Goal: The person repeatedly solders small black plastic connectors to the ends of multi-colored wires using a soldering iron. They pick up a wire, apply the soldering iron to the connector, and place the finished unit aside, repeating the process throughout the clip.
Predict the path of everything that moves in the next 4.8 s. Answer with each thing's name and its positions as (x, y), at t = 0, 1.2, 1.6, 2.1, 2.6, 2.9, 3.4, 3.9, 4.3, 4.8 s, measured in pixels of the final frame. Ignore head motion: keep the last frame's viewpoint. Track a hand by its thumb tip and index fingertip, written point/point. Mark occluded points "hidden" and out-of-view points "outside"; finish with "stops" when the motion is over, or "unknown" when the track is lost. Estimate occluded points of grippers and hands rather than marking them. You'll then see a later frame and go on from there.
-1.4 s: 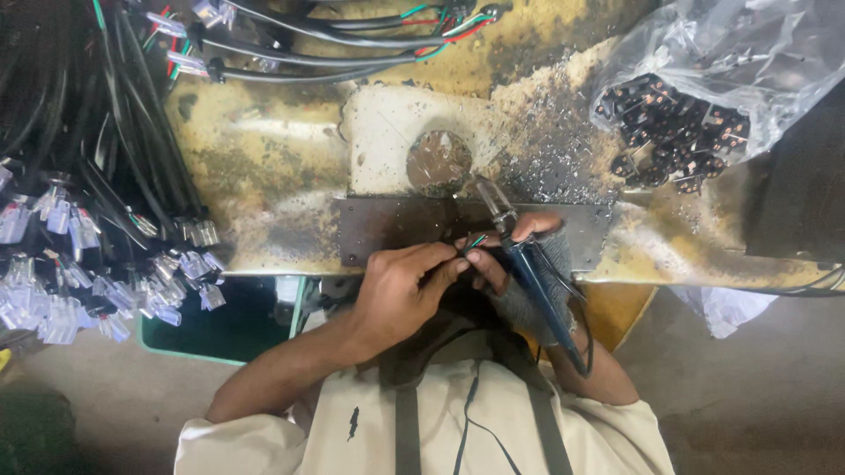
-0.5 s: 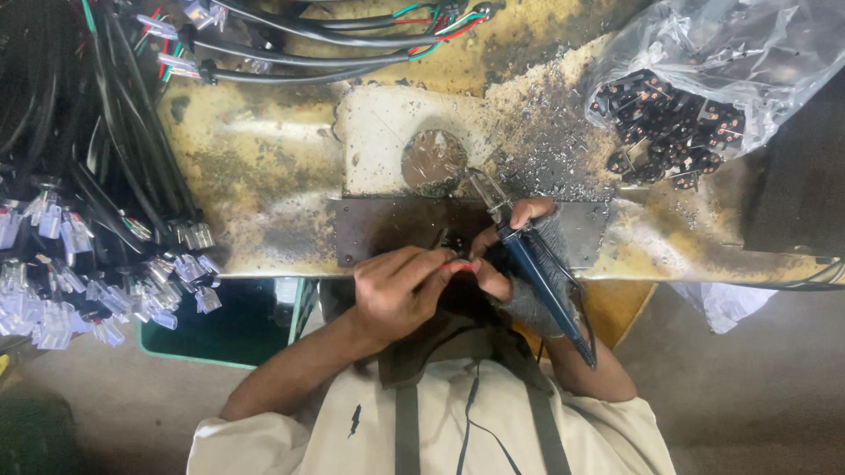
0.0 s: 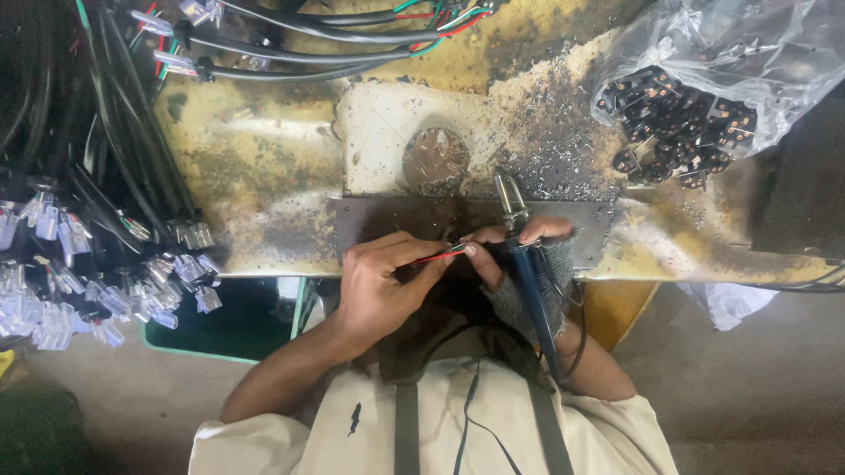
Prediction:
blue-handled soldering iron: (527, 274) (542, 310) (552, 322) (559, 324) (551, 330) (542, 333) (537, 335) (515, 318) (506, 315) (516, 274)
black cable with colored wires: (417, 264) (424, 258) (427, 258) (428, 255) stops
right hand: (471, 244)/(480, 247) (498, 275)/(528, 257) (509, 286)/(522, 275) (516, 287)/(519, 284) (516, 284)/(524, 289) (515, 281)/(519, 280) (521, 273)/(528, 284) (485, 296)/(477, 286) (486, 293)/(482, 286) (468, 240)/(498, 232)

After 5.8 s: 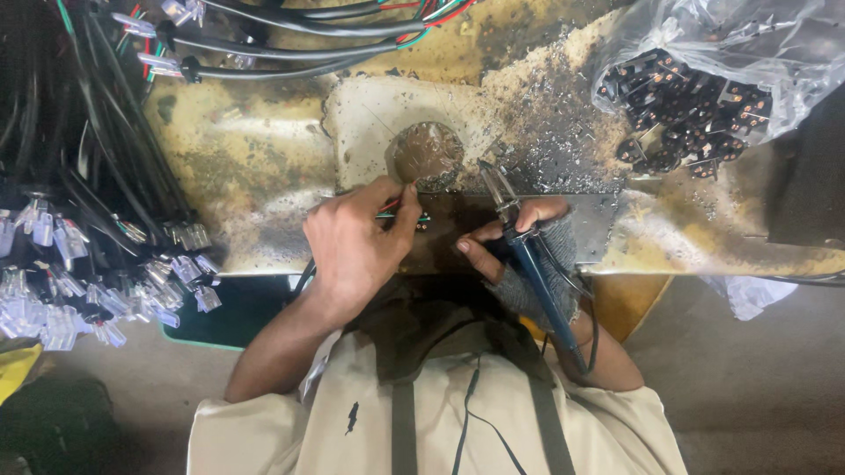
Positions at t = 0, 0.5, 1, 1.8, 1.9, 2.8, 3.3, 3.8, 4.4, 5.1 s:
blue-handled soldering iron: (532, 269) (503, 284) (487, 282) (497, 287) (500, 293) (524, 326) (537, 321) (538, 328) (555, 320) (512, 299)
black cable with colored wires: (388, 215) (400, 257) (425, 250) (426, 257) (428, 256) (426, 243) (426, 248) (427, 250) (427, 251) (420, 254)
small black plastic connector: (422, 222) (440, 247) hidden hidden hidden (435, 236) stops
left hand: (410, 189)/(397, 200) (425, 232)/(418, 233) (435, 243)/(429, 242) (416, 260)/(428, 235) (419, 258)/(429, 236) (436, 246)/(423, 245) (437, 247)/(423, 247) (438, 248)/(422, 249) stops
right hand: (465, 241)/(496, 233) (444, 267)/(474, 254) (450, 262)/(474, 251) (459, 254)/(473, 256) (457, 265)/(477, 239) (492, 276)/(498, 271) (503, 274)/(511, 267) (509, 269)/(514, 268) (515, 266)/(521, 267) (472, 267)/(491, 248)

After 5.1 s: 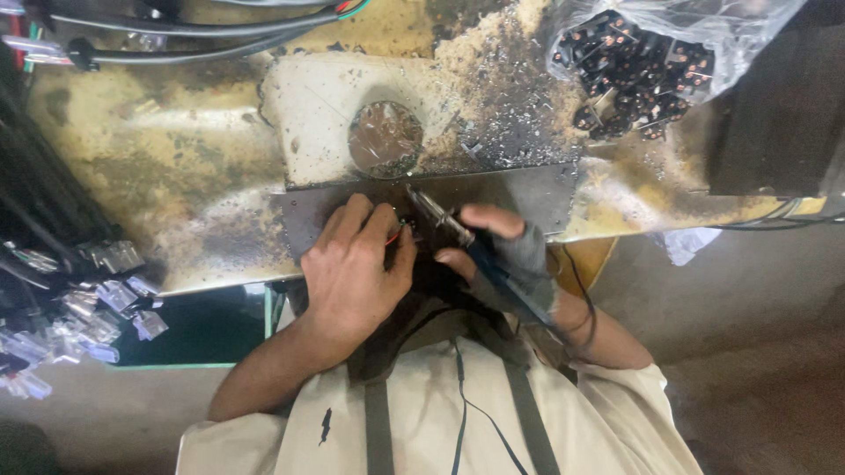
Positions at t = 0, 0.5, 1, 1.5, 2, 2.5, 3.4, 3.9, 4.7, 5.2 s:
blue-handled soldering iron: (491, 273) (578, 211) (481, 261) (499, 242) (483, 242) (479, 238) (484, 242) (473, 247) (529, 239) (503, 235)
black cable with colored wires: hidden hidden hidden hidden hidden hidden hidden (43, 166) (402, 246) (405, 228)
left hand: (407, 230)/(389, 237) (409, 225)/(393, 231) (407, 226)/(389, 231) (410, 220)/(392, 229) (410, 223)/(396, 225) (404, 231)/(361, 206) (286, 276)/(221, 254) (76, 225)/(57, 229) (389, 275)/(388, 272) (413, 226)/(410, 214)
right hand: (447, 246)/(466, 224) (551, 159)/(560, 139) (481, 216)/(477, 203) (439, 221)/(486, 191) (431, 210)/(467, 193) (427, 208)/(464, 194) (431, 201)/(475, 190) (420, 213)/(464, 196) (470, 203)/(514, 181) (451, 205)/(489, 185)

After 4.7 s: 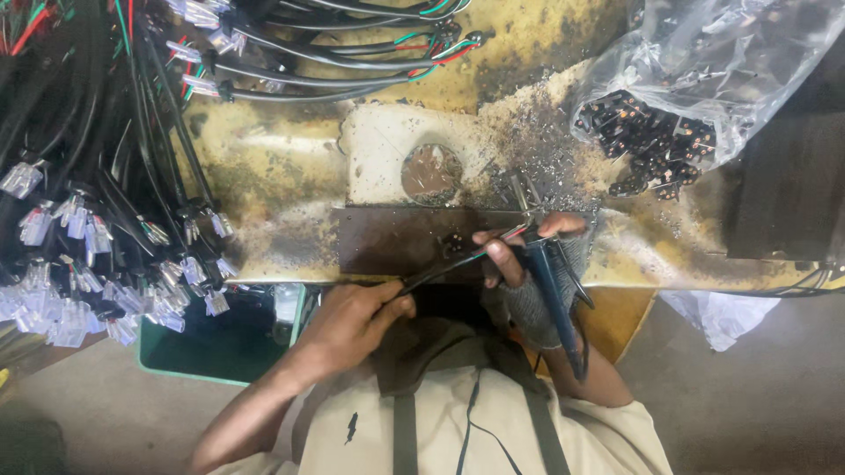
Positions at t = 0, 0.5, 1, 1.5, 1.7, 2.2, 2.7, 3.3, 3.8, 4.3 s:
blue-handled soldering iron: (548, 281) (524, 276) (523, 275) (527, 277) (525, 275) (511, 288) (515, 306) (517, 340) (523, 348) (524, 339)
black cable with colored wires: (429, 274) (433, 259) (432, 260) (424, 268) (411, 271) (392, 220) (415, 268) (417, 265) stops
left hand: (413, 300)/(413, 299) (441, 257)/(440, 246) (433, 261)/(439, 245) (444, 263)/(441, 247) (442, 264)/(440, 252) (411, 210)/(399, 206) (436, 263)/(430, 256) (437, 259)/(428, 255) stops
right hand: (495, 242)/(537, 227) (478, 244)/(515, 229) (469, 249)/(476, 247) (466, 253)/(474, 253) (470, 251)/(471, 251) (481, 261)/(478, 242) (480, 282)/(509, 258) (483, 296)/(493, 297) (496, 303)/(505, 308) (504, 297)/(514, 302)

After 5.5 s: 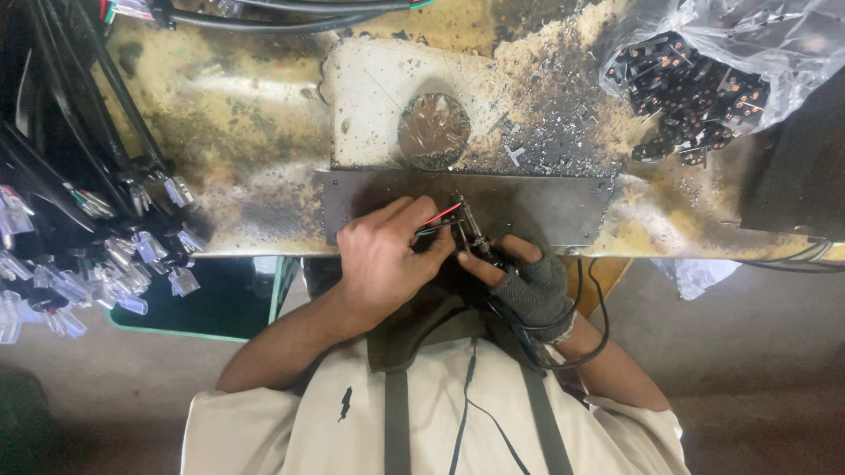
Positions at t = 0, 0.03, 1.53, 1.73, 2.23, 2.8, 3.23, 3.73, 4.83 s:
blue-handled soldering iron: (504, 301) (504, 301) (519, 265) (527, 269) (496, 266) (496, 269) (511, 276) (499, 311) (518, 316)
black cable with colored wires: (422, 228) (422, 229) (412, 238) (393, 196) (396, 235) (406, 241) (416, 231) stops
small black plastic connector: (450, 218) (450, 218) (452, 222) (439, 190) (450, 223) (447, 226) (448, 222) (443, 218) (442, 217)
left hand: (444, 225)/(426, 223) (444, 225)/(426, 223) (431, 210)/(425, 210) (410, 174)/(400, 183) (424, 215)/(411, 228) (433, 239)/(428, 236) (436, 228)/(424, 227) stops
right hand: (476, 268)/(468, 258) (473, 268)/(468, 258) (463, 216)/(491, 209) (469, 226)/(495, 219) (446, 239)/(491, 224) (448, 246)/(469, 236) (470, 244)/(508, 217) (475, 275)/(479, 279) (488, 267)/(486, 289)

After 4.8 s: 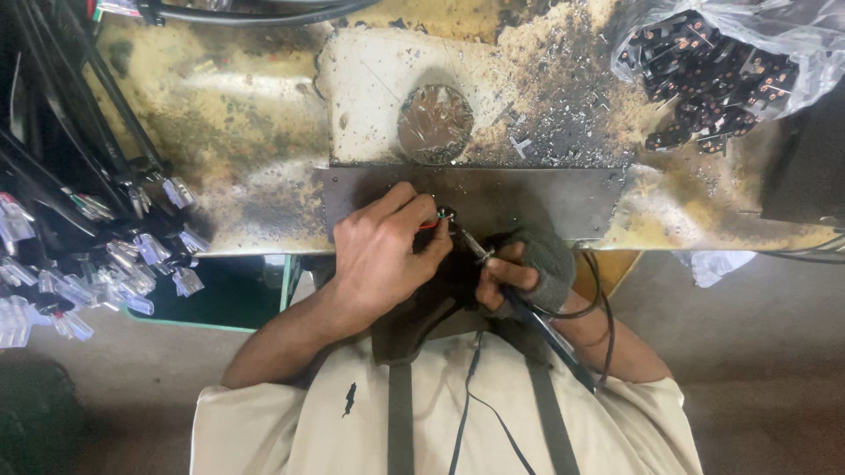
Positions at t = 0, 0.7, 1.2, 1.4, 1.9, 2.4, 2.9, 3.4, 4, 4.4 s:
blue-handled soldering iron: (527, 310) (555, 294) (510, 297) (583, 269) (589, 238) (549, 200) (517, 256) (514, 249) (511, 244) (517, 238)
black cable with colored wires: (425, 226) (424, 226) (422, 227) (420, 227) (423, 221) (421, 219) (428, 217) (431, 218) (428, 216) (354, 203)
small black plastic connector: (446, 215) (445, 214) (444, 214) (443, 215) (444, 212) (442, 209) (447, 205) (447, 203) (445, 199) (427, 203)
left hand: (444, 224)/(426, 225) (442, 224)/(426, 224) (442, 224)/(424, 225) (442, 221)/(422, 226) (442, 218)/(423, 221) (441, 215)/(423, 218) (447, 211)/(429, 214) (446, 216)/(432, 214) (442, 213)/(429, 210) (366, 207)/(354, 186)
right hand: (496, 260)/(495, 282) (501, 257)/(512, 242) (477, 254)/(469, 260) (510, 243)/(524, 230) (568, 193)/(582, 175) (532, 165)/(552, 136) (467, 214)/(505, 204) (462, 203)/(504, 196) (460, 199)/(501, 194) (465, 188)/(506, 183)

